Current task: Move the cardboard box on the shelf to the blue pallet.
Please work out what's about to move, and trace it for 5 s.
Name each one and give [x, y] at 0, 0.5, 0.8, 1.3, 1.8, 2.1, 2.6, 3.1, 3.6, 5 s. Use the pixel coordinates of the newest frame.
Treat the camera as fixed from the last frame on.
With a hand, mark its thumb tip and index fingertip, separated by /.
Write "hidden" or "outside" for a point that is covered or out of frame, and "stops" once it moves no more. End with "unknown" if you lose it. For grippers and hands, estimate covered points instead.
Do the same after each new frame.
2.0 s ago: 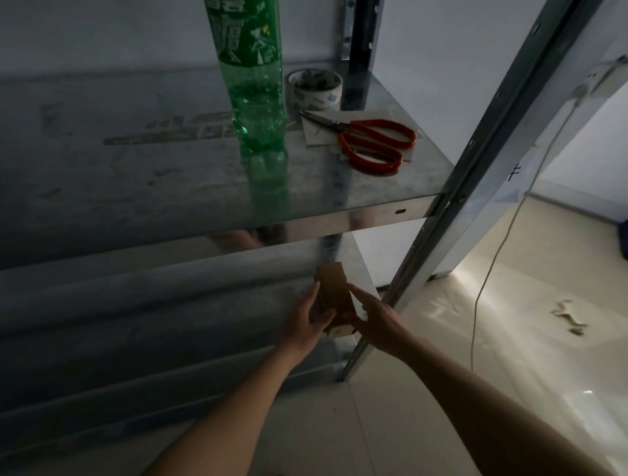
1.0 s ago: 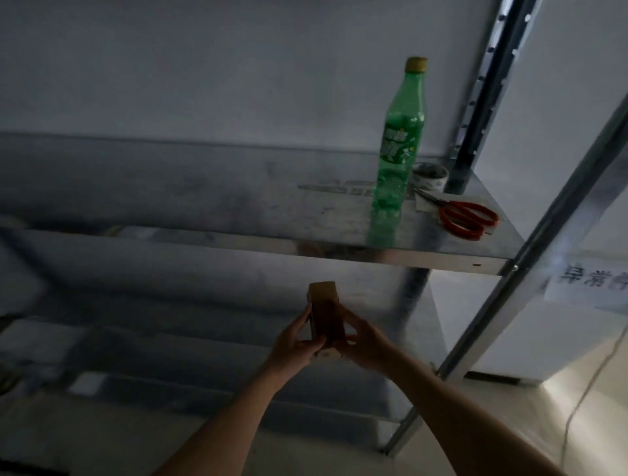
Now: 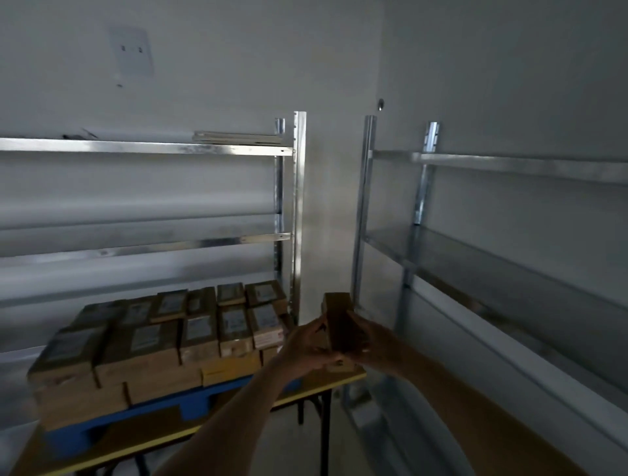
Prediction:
small narrow brown cardboard box: [339, 327] [302, 312] [300, 314] [294, 315] [290, 314] stops
left hand: [341, 359]/[332, 314] [305, 333]/[300, 303] [304, 326]/[298, 306] [297, 328]/[293, 314] [285, 325]/[282, 309] [283, 328]/[279, 311] [282, 331]/[277, 315] [272, 320]/[266, 307] [265, 347]/[249, 334] [266, 363]/[245, 370]
right hand: [334, 354]/[347, 308] [304, 332]/[305, 294] [305, 326]/[306, 301] [299, 325]/[297, 303] [294, 321]/[291, 304] [292, 320]/[290, 302] [292, 320]/[289, 302] [288, 310]/[290, 295] [296, 336]/[303, 322] [293, 348]/[302, 352]

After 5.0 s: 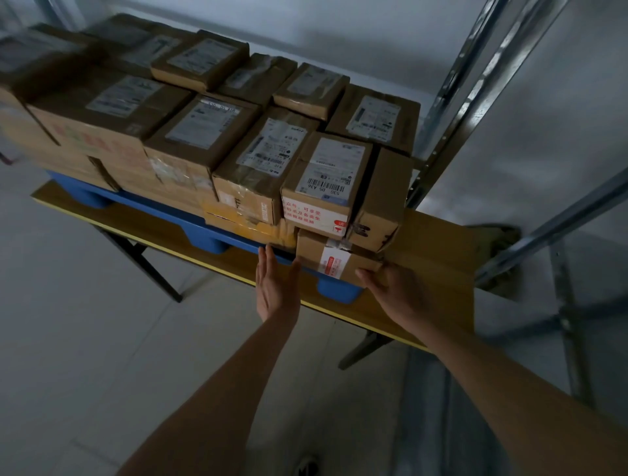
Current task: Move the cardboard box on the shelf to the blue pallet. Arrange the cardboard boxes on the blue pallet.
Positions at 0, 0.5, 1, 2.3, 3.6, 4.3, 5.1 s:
left hand: [301, 257]/[268, 242] [302, 256]/[272, 241] [302, 254]/[272, 241] [70, 212]/[45, 174] outside outside [6, 140]/[43, 135]
right hand: [359, 268]/[371, 285] [360, 266]/[372, 283] [361, 264]/[373, 279] [284, 195]/[348, 125] outside/[39, 102] [26, 175]/[82, 171] [71, 178]/[106, 190]

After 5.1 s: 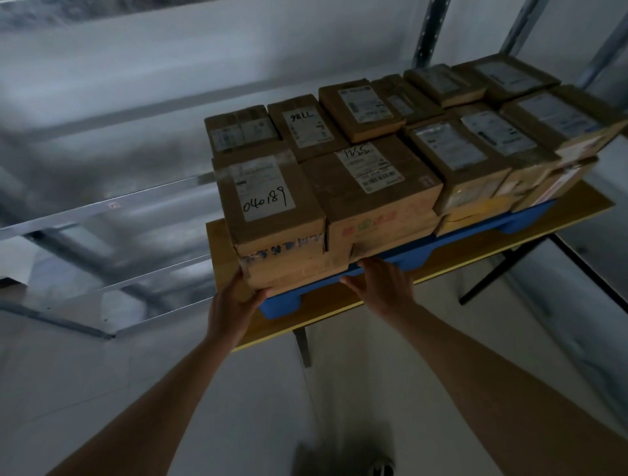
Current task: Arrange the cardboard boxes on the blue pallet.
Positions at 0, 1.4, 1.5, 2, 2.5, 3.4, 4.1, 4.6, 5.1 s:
left hand: [272, 285]/[257, 267] [264, 298]/[239, 255] [258, 304]/[233, 255] [140, 404]/[117, 262] outside outside/[12, 174] [189, 236]/[194, 204] [226, 231]/[227, 204] [219, 227]/[226, 203]
right hand: [340, 275]/[360, 267] [363, 275]/[388, 264] [380, 279]/[405, 265] [460, 317]/[501, 228] outside/[186, 177] [142, 331]/[250, 292] [224, 293]/[287, 290] [236, 279]/[294, 266] [233, 279]/[294, 266]

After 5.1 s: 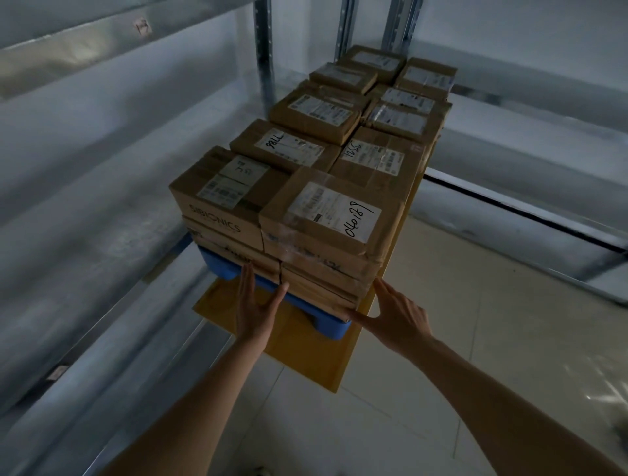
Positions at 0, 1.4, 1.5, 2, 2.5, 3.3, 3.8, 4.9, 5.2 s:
left hand: [285, 281]/[248, 261] [222, 248]/[202, 224] [223, 249]/[203, 225] [225, 251]/[204, 224] [224, 252]/[200, 218] [396, 115]/[287, 54] unknown
right hand: [342, 312]/[370, 267] [331, 309]/[363, 293] [333, 308]/[363, 291] [331, 309]/[361, 291] [339, 331]/[373, 283] outside outside [567, 52]/[543, 9] [482, 83]/[451, 56]

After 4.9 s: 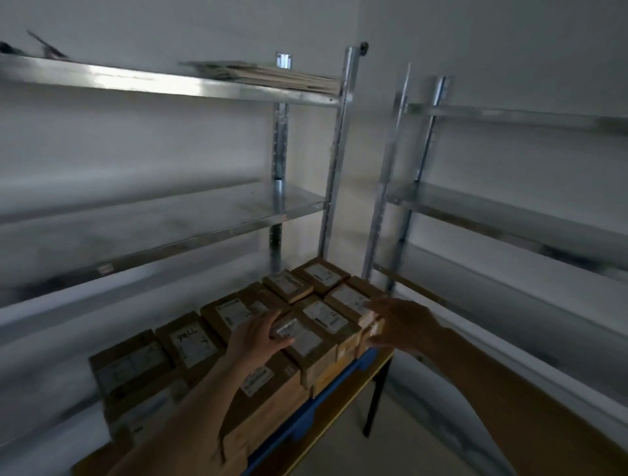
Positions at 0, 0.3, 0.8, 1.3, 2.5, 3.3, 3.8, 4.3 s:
left hand: [297, 332]/[277, 307] [300, 342]/[275, 325] [314, 358]/[279, 343] [307, 363]/[279, 342] [347, 337]/[319, 318] [344, 343]/[318, 325] [345, 340]/[319, 320] [348, 324]/[322, 304]
right hand: [363, 339]/[361, 299] [339, 332]/[328, 302] [332, 351]/[318, 325] [331, 348]/[318, 324] [362, 327]/[351, 300] [360, 326]/[350, 299] [368, 325]/[357, 297] [379, 310]/[366, 284]

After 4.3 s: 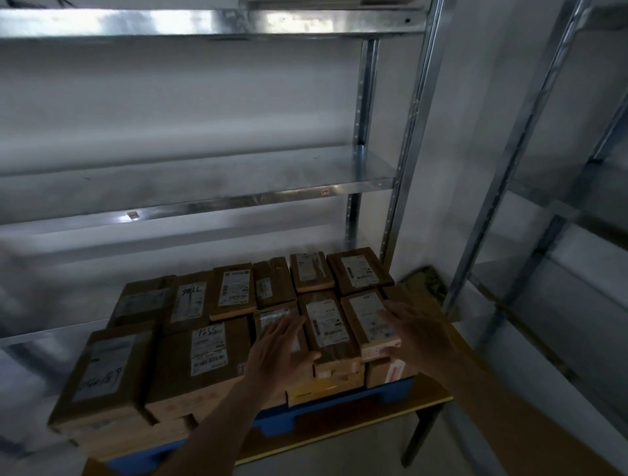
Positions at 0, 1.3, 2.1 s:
left hand: [317, 350]/[301, 311] [382, 329]/[356, 292] [381, 342]/[369, 314]
right hand: [380, 350]/[377, 306] [412, 325]/[398, 270] [406, 343]/[394, 285]

